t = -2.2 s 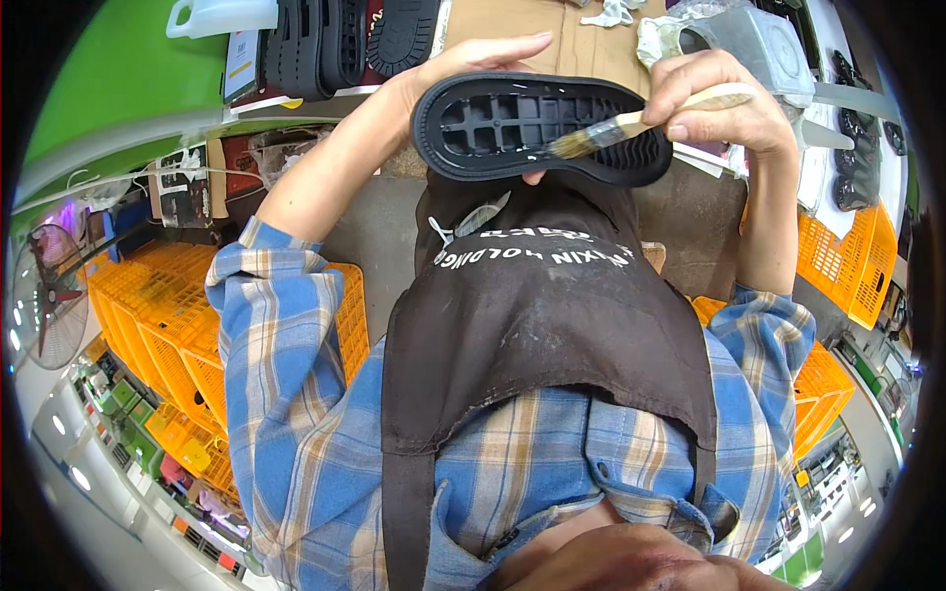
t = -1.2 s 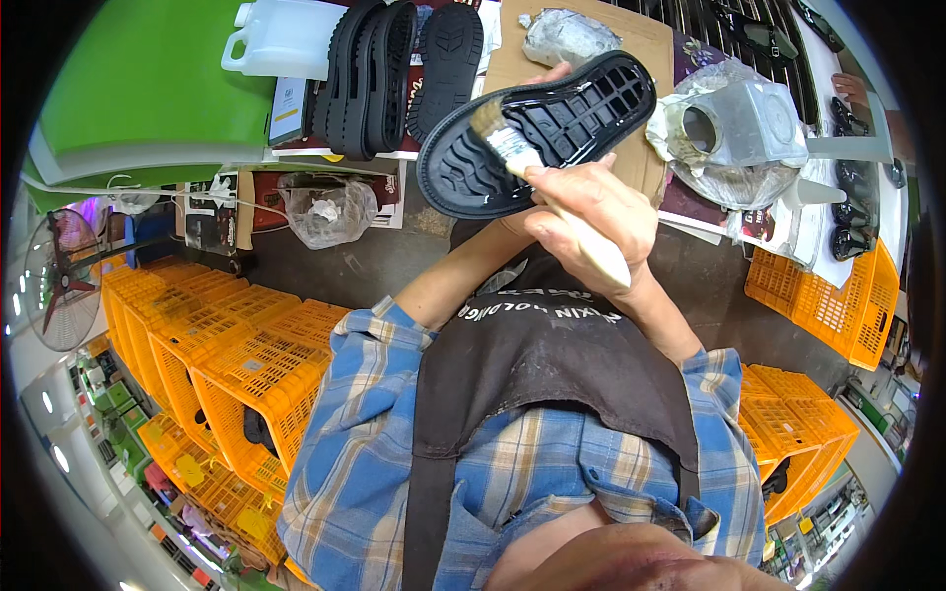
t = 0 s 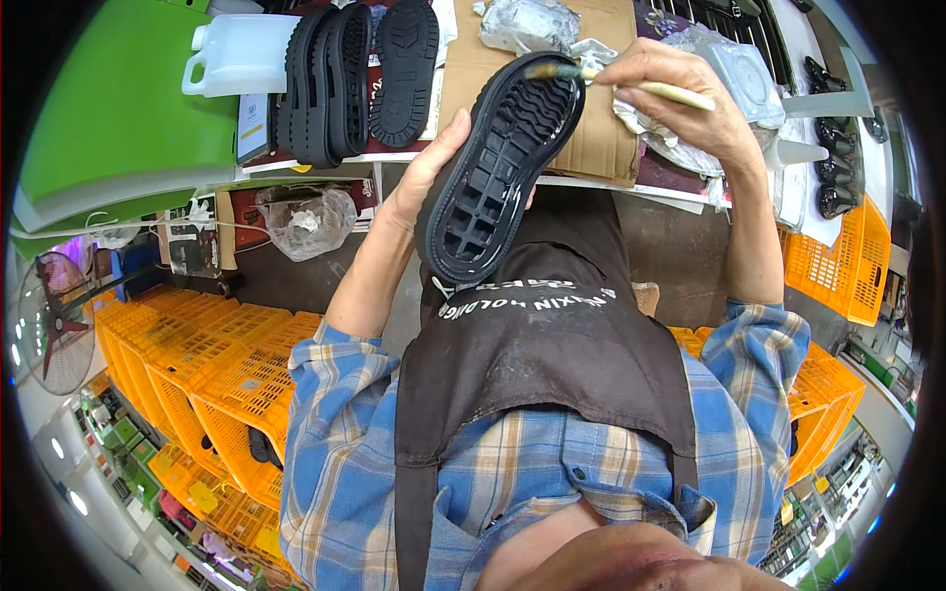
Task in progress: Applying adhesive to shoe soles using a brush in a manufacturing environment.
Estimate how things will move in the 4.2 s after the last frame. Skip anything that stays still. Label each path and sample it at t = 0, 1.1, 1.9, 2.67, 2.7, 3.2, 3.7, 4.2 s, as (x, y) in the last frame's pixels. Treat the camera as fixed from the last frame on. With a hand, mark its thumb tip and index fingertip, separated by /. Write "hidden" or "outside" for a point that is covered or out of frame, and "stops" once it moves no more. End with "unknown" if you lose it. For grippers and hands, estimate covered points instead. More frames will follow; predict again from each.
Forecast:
wooden-handled brush: (618, 81) (622, 143) (620, 121) (639, 103) (641, 99) (639, 112) (547, 231) (559, 192)
black rubber shoe sole: (500, 165) (433, 84) (475, 163) (449, 94) (462, 111) (476, 181) (487, 151) (483, 134)
left hand: (451, 107)/(530, 146) (430, 111)/(450, 77) (407, 87)/(468, 51) (412, 99)/(471, 74) (432, 127)/(466, 89) (436, 112)/(521, 163) (453, 109)/(519, 131) (447, 111)/(500, 120)
right hand: (618, 103)/(602, 84) (613, 140)/(610, 139) (602, 100)/(598, 111) (671, 93)/(642, 100) (680, 93)/(650, 95) (631, 127)/(619, 106) (536, 256)/(531, 231) (557, 202)/(544, 183)

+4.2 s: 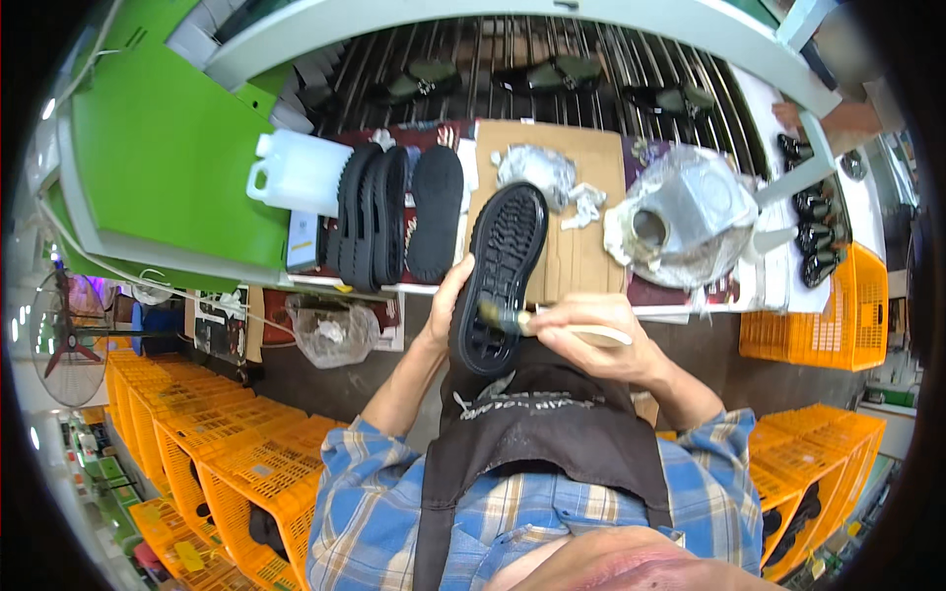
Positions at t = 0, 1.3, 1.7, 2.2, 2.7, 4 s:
wooden-handled brush: (553, 325) (649, 256) (684, 254) (671, 239) (683, 291) (578, 328)
black rubber shoe sole: (435, 211) (435, 211) (439, 193) (486, 221) (570, 270) (552, 273)
left hand: (470, 257)/(511, 265) (452, 202)/(425, 181) (452, 230)/(422, 199) (427, 236)/(493, 215) (529, 265)/(581, 273) (517, 249)/(571, 261)
right hand: (551, 333)/(541, 319) (667, 258)/(656, 245) (679, 259)/(676, 244) (660, 232)/(663, 232) (685, 292)/(684, 281) (580, 334)/(572, 319)

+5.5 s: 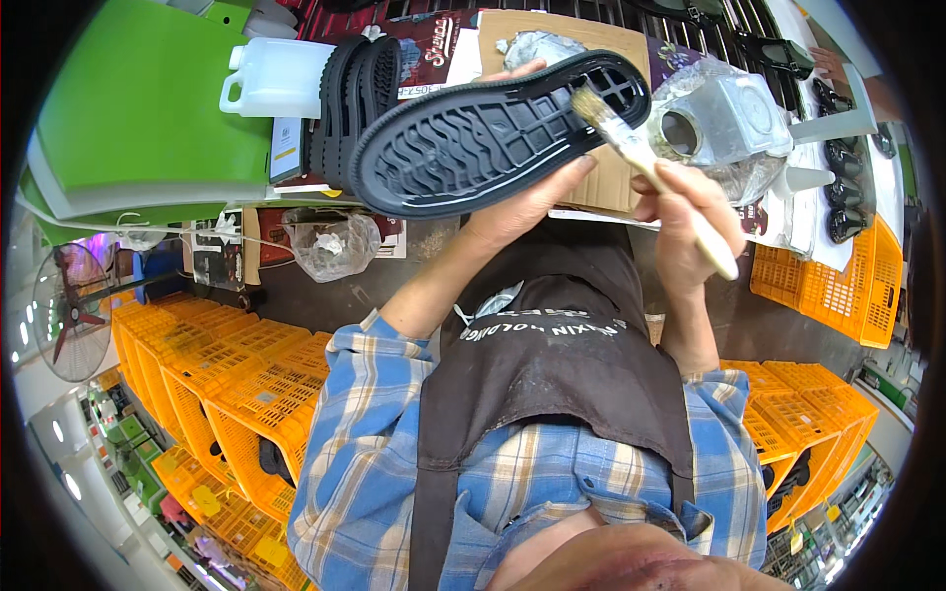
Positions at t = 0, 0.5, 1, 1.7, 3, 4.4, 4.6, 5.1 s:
wooden-handled brush: (653, 174) (529, 217) (585, 150) (643, 126) (644, 167) (605, 232) (596, 188) (638, 101)
black rubber shoe sole: (500, 136) (535, 150) (575, 214) (529, 203) (437, 111) (485, 177) (482, 178) (456, 197)
left hand: (594, 158)/(523, 69) (615, 180)/(577, 107) (592, 293)/(612, 233) (489, 149)/(560, 188) (483, 176)/(484, 98) (461, 152)/(424, 101) (434, 126)/(478, 81) (382, 112)/(485, 85)
right hand: (656, 192)/(658, 162) (523, 229)/(522, 193) (593, 166)/(571, 146) (644, 152)/(624, 136) (637, 170)/(630, 156) (593, 221)/(582, 220) (596, 160)/(582, 177) (643, 80)/(633, 93)

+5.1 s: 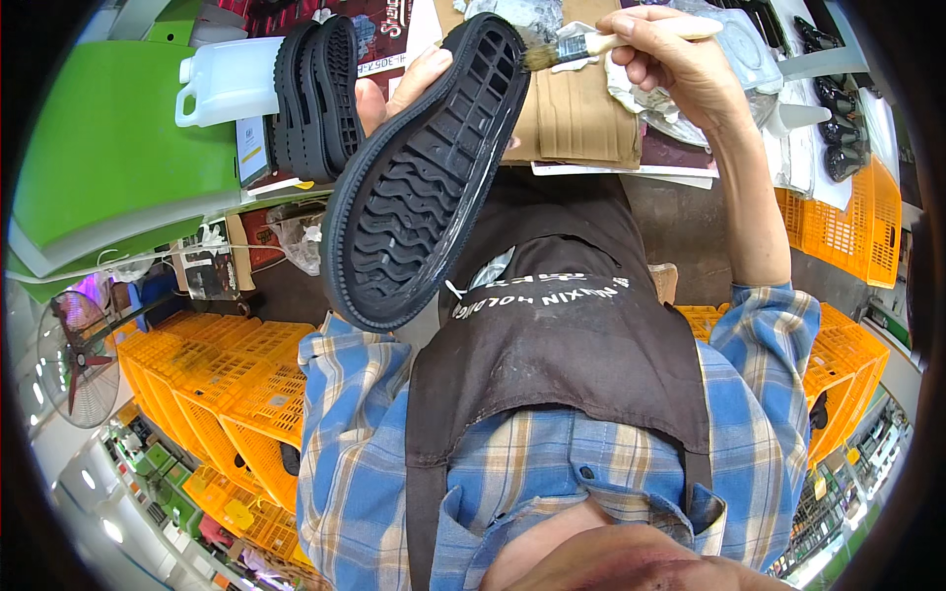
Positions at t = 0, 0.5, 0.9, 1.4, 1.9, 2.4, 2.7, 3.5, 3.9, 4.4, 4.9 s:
wooden-handled brush: (618, 41) (623, 31) (617, 49) (617, 48) (603, 67) (648, 47) (608, 86) (566, 120) (592, 73) (559, 159) (774, 104)
black rubber shoe sole: (429, 170) (394, 145) (387, 134) (386, 129) (465, 156) (481, 158) (476, 159) (484, 150) (487, 147) (480, 111) hidden
left hand: (335, 93)/(443, 44) (512, 162)/(427, 56) (488, 133)/(357, 65) (493, 137)/(379, 63) (402, 111)/(522, 139) (408, 115)/(521, 131) (416, 107)/(532, 138) (427, 117)/(510, 126) (435, 115)/(510, 129) (442, 104)/(506, 113) unknown
right hand: (621, 18)/(611, 34) (708, 67)/(668, 42) (621, 51)/(605, 36) (611, 50)/(601, 27) (609, 79)/(599, 70) (636, 47)/(628, 29) (608, 99)/(599, 79) (560, 138)/(549, 113) (584, 75)/(574, 57) (567, 173)/(556, 157) (803, 130)/(791, 110)

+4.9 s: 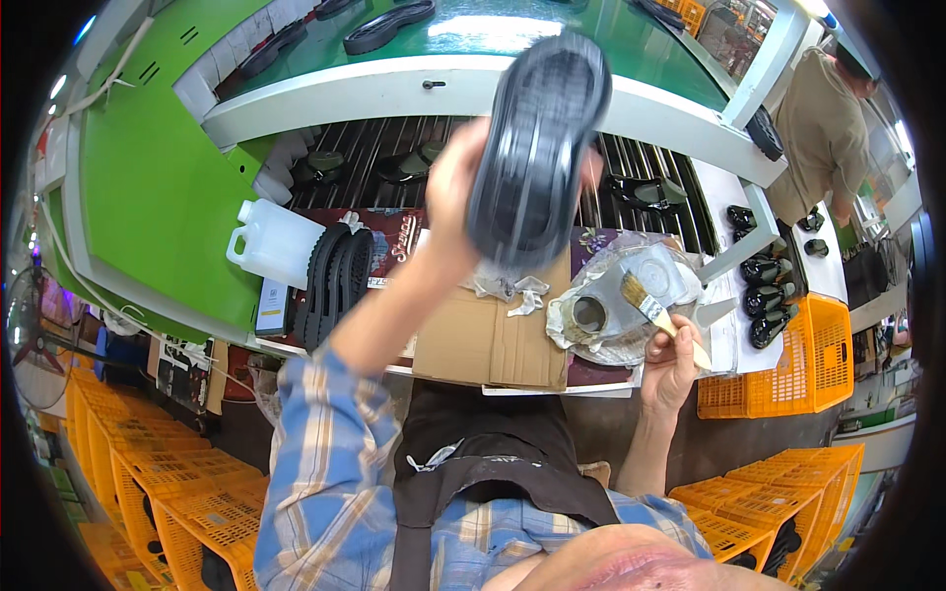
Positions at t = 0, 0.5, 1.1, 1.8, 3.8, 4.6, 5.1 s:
wooden-handled brush: (664, 321) (628, 318) (588, 335) (584, 338) (553, 346) stops
black rubber shoe sole: (356, 273) (356, 273) (351, 283) (370, 296) (380, 293) stops
stack of black rubber soles: (324, 284) (324, 284) (321, 270) (374, 332) (390, 330) stops
left hand: (491, 121)/(574, 135) (484, 229)/(473, 197) (345, 306)/(304, 272) (357, 300)/(339, 288) (312, 348)/(270, 340) (298, 337)/(258, 329) (282, 316)/(265, 302)
right hand: (687, 332)/(679, 319) (648, 325)/(639, 312) (608, 336)/(597, 326) (599, 338)/(590, 328) (569, 345)/(562, 336) (562, 344)/(556, 335) (562, 341)/(555, 333)

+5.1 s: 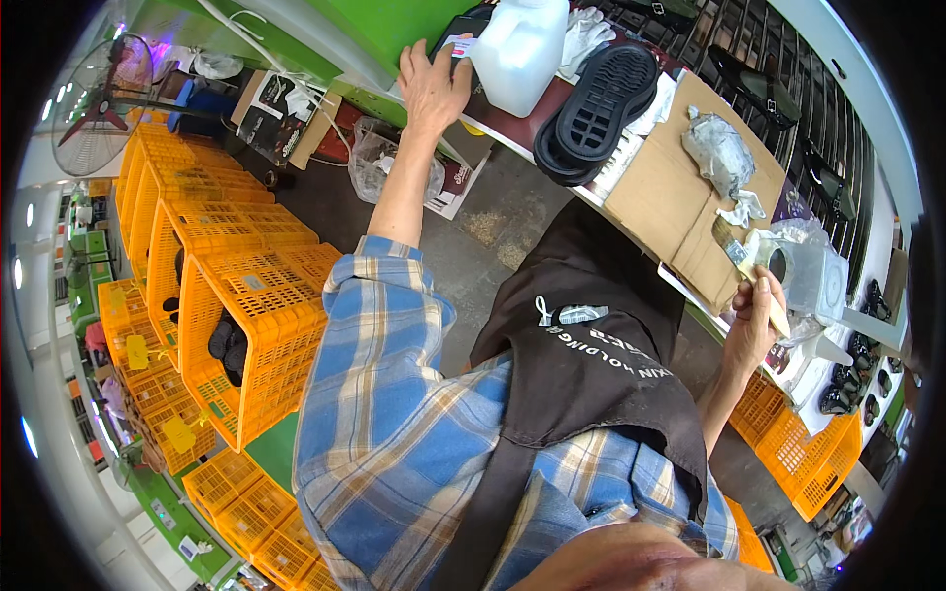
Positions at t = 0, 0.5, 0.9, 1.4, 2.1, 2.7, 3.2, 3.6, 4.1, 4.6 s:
wooden-handled brush: (749, 273) (747, 272) (756, 284) (780, 303) (797, 306) (772, 317) (781, 335) (777, 308) (727, 311) (716, 314)
black rubber shoe sole: (606, 103) (606, 103) (606, 103) (612, 98) (605, 85) (695, 230) (701, 256) (700, 281) (699, 227) (684, 263)
left hand: (467, 67)/(449, 46) (471, 68)/(451, 48) (459, 100)/(450, 81) (630, 141)/(586, 66) (655, 155)/(655, 108) (702, 204)/(735, 240) (711, 224)/(734, 275) (713, 244)/(733, 300) (707, 194)/(738, 244) (719, 201)/(727, 265)
right hand: (763, 281)/(759, 267) (763, 280)/(757, 266) (765, 287)/(761, 275) (789, 311)/(788, 296) (796, 293)/(796, 291) (775, 313)/(774, 307) (786, 356)/(787, 340) (785, 322)/(783, 301) (736, 324)/(728, 300) (732, 325)/(718, 303)

